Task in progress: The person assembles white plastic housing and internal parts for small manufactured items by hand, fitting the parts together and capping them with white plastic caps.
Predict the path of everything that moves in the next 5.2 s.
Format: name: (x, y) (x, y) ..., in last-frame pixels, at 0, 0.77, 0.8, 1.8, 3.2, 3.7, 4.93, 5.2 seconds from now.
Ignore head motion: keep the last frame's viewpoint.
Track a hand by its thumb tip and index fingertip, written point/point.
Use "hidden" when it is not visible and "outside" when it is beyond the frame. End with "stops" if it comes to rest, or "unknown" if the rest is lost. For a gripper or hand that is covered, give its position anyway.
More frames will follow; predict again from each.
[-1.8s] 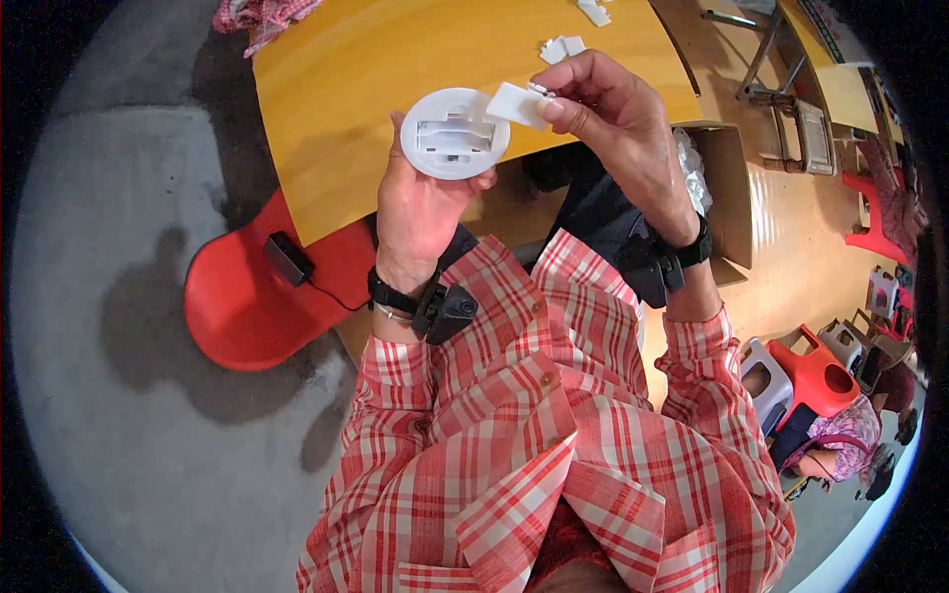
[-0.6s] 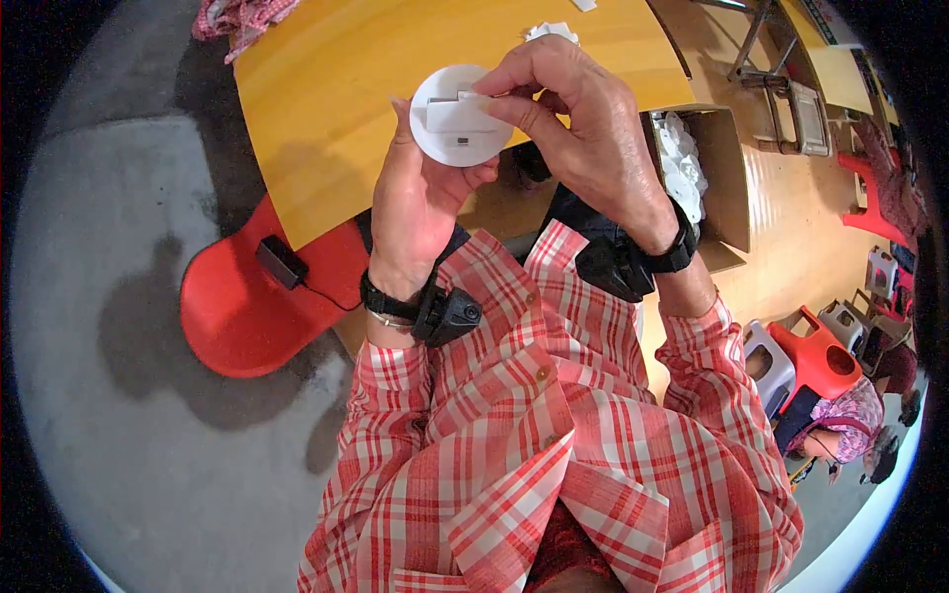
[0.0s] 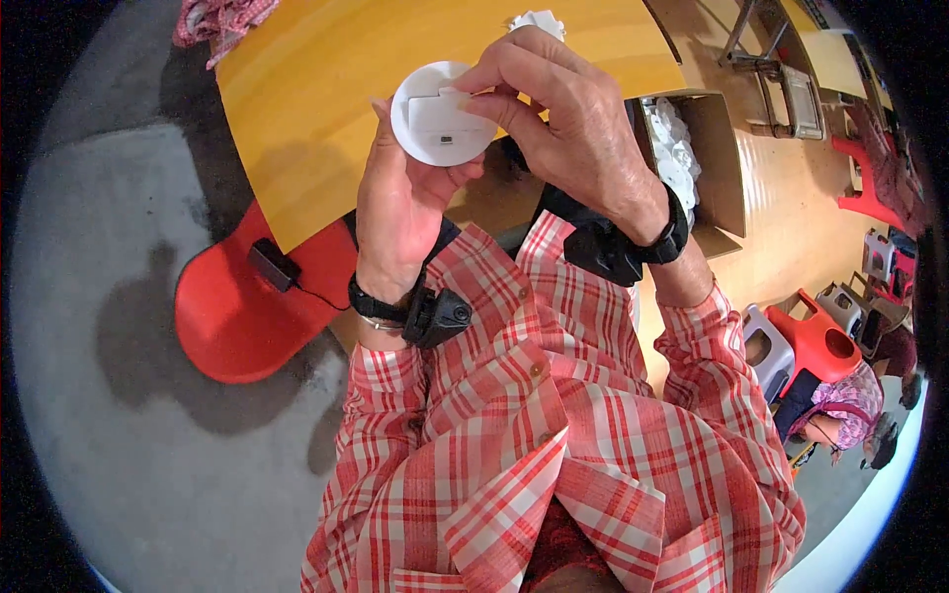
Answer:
round white plastic housing: (443, 114) (454, 115) (453, 112) (462, 107) (664, 184) hidden hidden hidden
small white battery cover: (442, 113) (451, 115) (450, 112) (463, 107) hidden hidden hidden hidden
round white plastic housing: hidden hidden hidden hidden outside outside (424, 102) (437, 99)
small white battery cover: (547, 24) (547, 24) (547, 24) (547, 24) (547, 24) (547, 24) (484, 117) (461, 100)
left hand: (363, 108)/(437, 88) (445, 126)/(444, 84) (447, 123)/(445, 82) (449, 95)/(460, 83) (433, 15)/(415, 5) outside (386, 109)/(423, 88) (391, 103)/(467, 109)
right hand: (486, 100)/(482, 87) (483, 109)/(484, 80) (483, 105)/(486, 80) (492, 92)/(498, 80) (664, 206)/(662, 216) (694, 117)/(688, 115) (496, 97)/(489, 85) (476, 90)/(470, 78)

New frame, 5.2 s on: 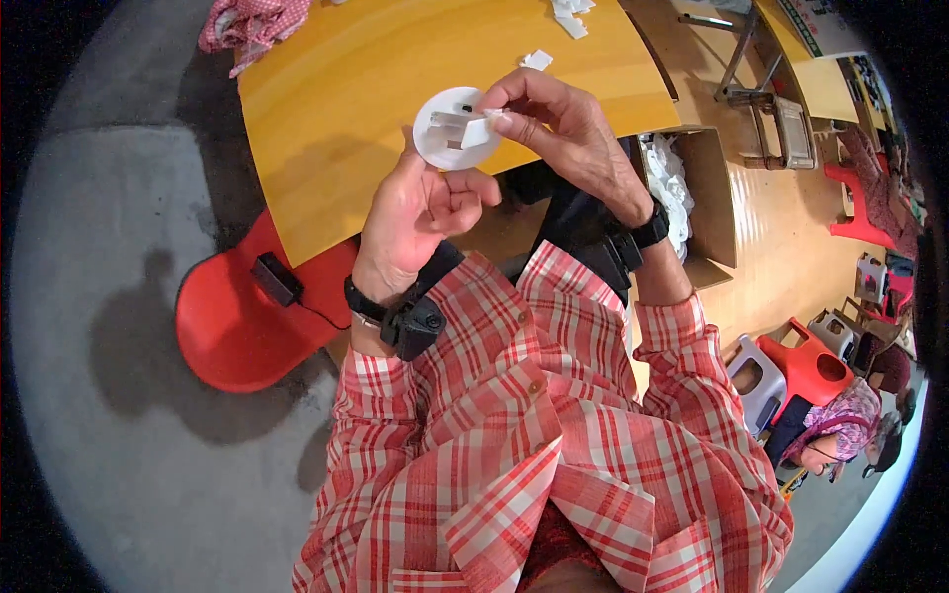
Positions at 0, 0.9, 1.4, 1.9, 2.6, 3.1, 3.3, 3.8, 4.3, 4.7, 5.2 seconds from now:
round white plastic housing: (455, 129) (456, 140) (448, 131) (473, 160) (473, 144) (473, 141) (472, 141) (477, 142) (468, 145) (488, 145) (498, 155)
small white battery cover: (477, 132) (529, 103) (493, 185) (499, 192) (474, 141) (472, 141) (471, 141) (475, 142) (468, 146) (487, 148) (495, 155)
left hand: (412, 130)/(479, 141) (374, 138)/(456, 112) (407, 146)/(439, 115) (389, 144)/(449, 124) (407, 142)/(454, 115) (412, 141)/(453, 114) (411, 143)/(455, 116) (420, 142)/(452, 114) (439, 138)/(435, 116) (473, 147)/(464, 123) (486, 161)/(472, 123)
right hand: (489, 124)/(485, 112) (548, 102)/(531, 93) (508, 175)/(494, 174) (512, 184)/(510, 166) (498, 134)/(502, 120) (495, 136)/(503, 121) (496, 135)/(500, 122) (510, 148)/(493, 127) (503, 148)/(504, 128) (493, 137)/(508, 129) (502, 142)/(505, 139)

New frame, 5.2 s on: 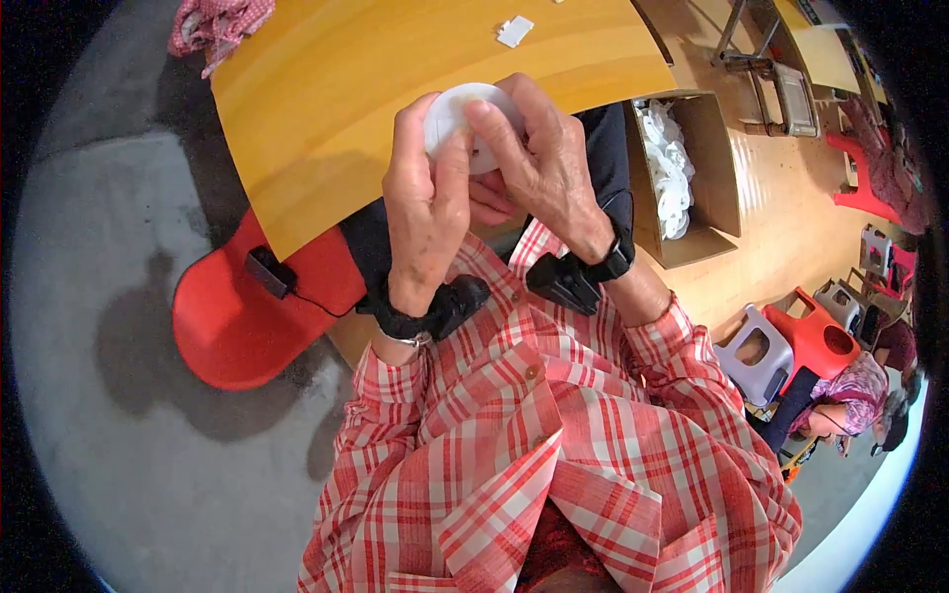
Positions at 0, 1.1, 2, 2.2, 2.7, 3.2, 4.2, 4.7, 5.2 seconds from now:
round white plastic housing: (473, 129) (680, 173) hidden hidden hidden hidden hidden hidden hidden
round white plastic housing: hidden outside outside (352, 35) (395, 97) (418, 91) (452, 138) (426, 106) (427, 119)
small white battery cover: (515, 31) (515, 31) (513, 31) (505, 32) (529, 50) (447, 97) (453, 132) (461, 133) (457, 116)
left hand: (463, 137)/(446, 96) outside outside (339, 54)/(339, 34) (386, 127)/(370, 78) (387, 124)/(443, 108) (393, 117)/(454, 117) (367, 120)/(405, 81) (362, 121)/(413, 84)
right hand: (480, 114)/(485, 111) (682, 176)/(678, 188) (516, 32)/(507, 9) (493, 38)/(509, 18) (535, 52)/(537, 37) (460, 89)/(450, 81) (480, 116)/(467, 105) (481, 129)/(467, 116) (481, 111)/(479, 94)

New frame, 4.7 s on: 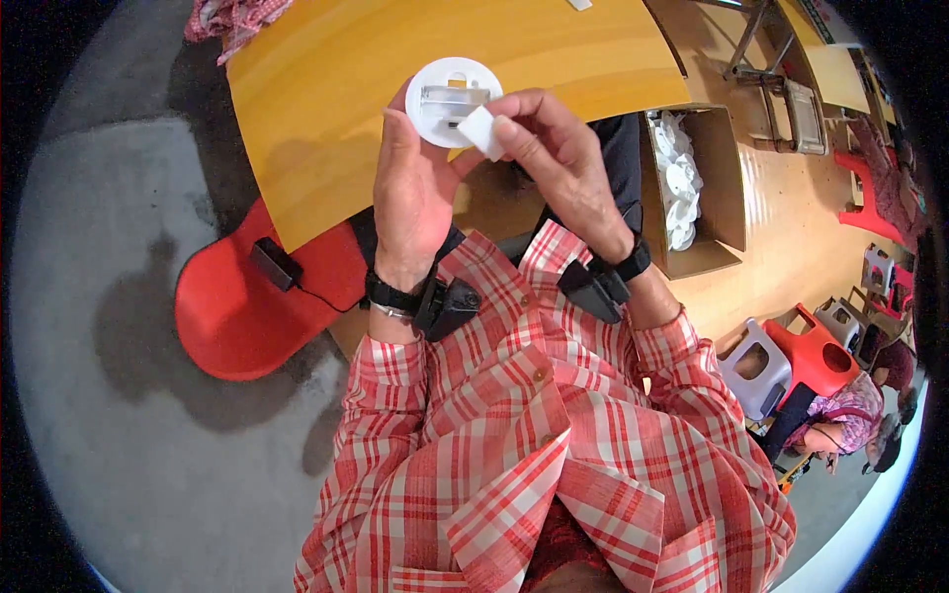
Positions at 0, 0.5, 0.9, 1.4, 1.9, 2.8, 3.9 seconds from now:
round white plastic housing: (454, 102) (454, 115) (468, 114) hidden hidden (470, 116) (443, 126)
small white battery cover: (483, 132) (480, 115) (469, 113) (464, 113) (461, 113) (465, 117) (430, 125)
left hand: (392, 112)/(430, 77) (387, 113)/(438, 80) (398, 109)/(451, 81) unknown
right hand: (504, 129)/(490, 116) (506, 112)/(504, 95) (491, 108)/(499, 93) (488, 103)/(490, 88) (488, 105)/(492, 90) (496, 107)/(498, 92) (468, 110)/(463, 91)

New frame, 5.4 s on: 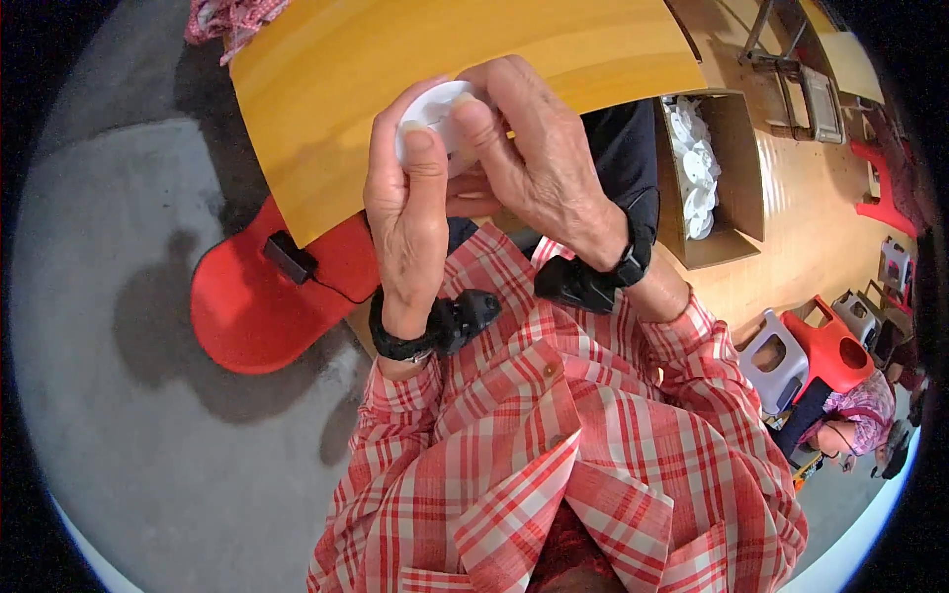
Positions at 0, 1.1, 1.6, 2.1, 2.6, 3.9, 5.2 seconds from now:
round white plastic housing: (443, 127) (452, 121) (720, 147) hidden hidden hidden hidden
left hand: (412, 127)/(430, 92) (434, 105)/(441, 104) (489, 106)/(477, 100) outside outside outside unknown
right hand: (457, 115)/(470, 101) (477, 138)/(486, 97) (719, 159)/(712, 157) (744, 115)/(739, 117) unknown

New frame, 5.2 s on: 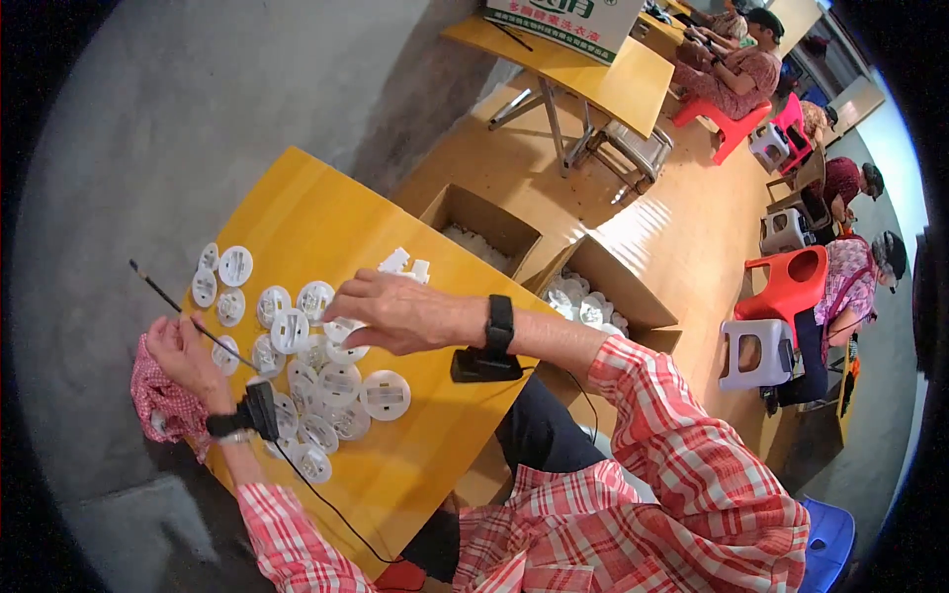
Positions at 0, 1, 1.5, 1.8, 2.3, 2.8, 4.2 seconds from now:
round white plastic housing: (385, 396) (385, 396) (385, 396) (385, 396) (381, 385) (386, 381) (379, 375)
small white battery cover: (421, 329) (421, 329) (421, 329) (421, 329) (421, 329) (424, 318) (456, 433)
left hand: (193, 317)/(178, 314) (332, 403)/(330, 398) (332, 463)/(328, 457) (345, 454)/(318, 443) (339, 421)/(299, 414) (356, 417)/(324, 404) (388, 395)/(368, 349)
right hand: (352, 346)/(336, 322) (552, 79)/(536, 91) (516, 239)/(507, 248) (457, 366)/(439, 331) (384, 400)/(353, 342) (430, 302)/(427, 284) (465, 397)/(455, 391)

